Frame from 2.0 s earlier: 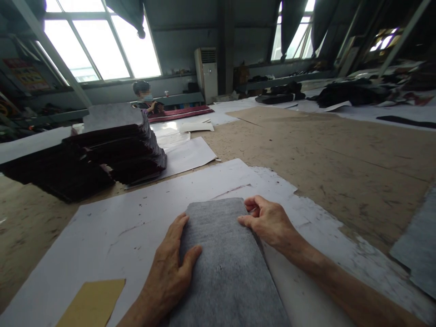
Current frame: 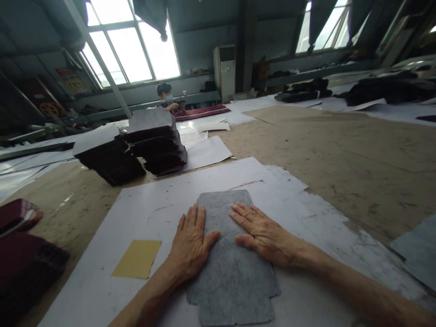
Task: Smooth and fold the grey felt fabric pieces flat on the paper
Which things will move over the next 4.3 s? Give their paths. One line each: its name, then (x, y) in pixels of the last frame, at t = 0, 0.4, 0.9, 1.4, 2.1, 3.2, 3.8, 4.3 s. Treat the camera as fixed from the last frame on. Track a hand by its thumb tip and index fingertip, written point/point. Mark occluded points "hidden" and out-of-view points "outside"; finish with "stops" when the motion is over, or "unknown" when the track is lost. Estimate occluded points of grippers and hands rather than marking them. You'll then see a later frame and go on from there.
stack of grey felt pieces with maroon backing: (230, 256) (230, 255) (226, 240) (225, 244) (221, 240) (215, 249) (217, 234) (218, 237)
left hand: (216, 231)/(203, 209) (216, 231)/(203, 208) (206, 223)/(186, 198) (200, 216)/(200, 210) (202, 227)/(201, 215) (201, 211)/(202, 205) (199, 203)/(202, 203) (197, 202)/(198, 198)
right hand: (236, 233)/(230, 212) (233, 201)/(240, 200) (233, 214)/(230, 196) (226, 209)/(227, 203) (226, 207)/(222, 204) (223, 211)/(221, 205) (222, 196)/(220, 197) (225, 202)/(225, 193)

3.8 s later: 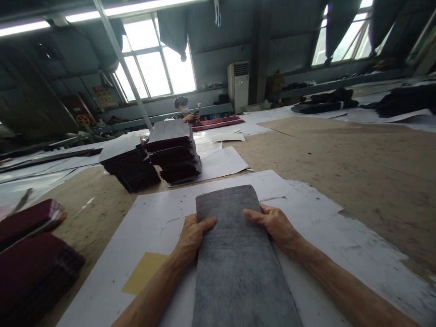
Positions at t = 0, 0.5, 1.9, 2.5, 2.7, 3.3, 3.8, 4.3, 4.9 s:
stack of grey felt pieces with maroon backing: (236, 257) (237, 260) hidden (242, 305) (243, 307) outside outside (246, 322) outside
right hand: (243, 213)/(239, 213) (245, 219)/(244, 208) (239, 281)/(225, 270) (259, 270)/(251, 235) (258, 269)/(251, 243) (256, 266)/(254, 249) (275, 299)/(259, 275) (269, 290)/(255, 272) (277, 323)/(269, 305)

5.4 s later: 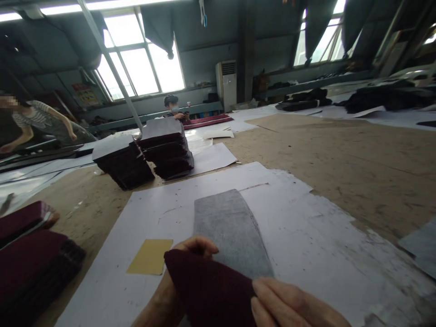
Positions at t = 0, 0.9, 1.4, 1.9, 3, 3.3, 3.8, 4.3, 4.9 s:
stack of grey felt pieces with maroon backing: (217, 291) (236, 293) (234, 291) (239, 300) (239, 305) (242, 305) (240, 306) (239, 305) (240, 298)
left hand: (213, 263)/(217, 263) (219, 269)/(223, 253) (216, 261)/(209, 245) (232, 300)/(224, 246) (203, 272)/(198, 247) (214, 284)/(212, 264) (204, 265)/(195, 276) (203, 263)/(195, 276) (205, 267)/(200, 251)

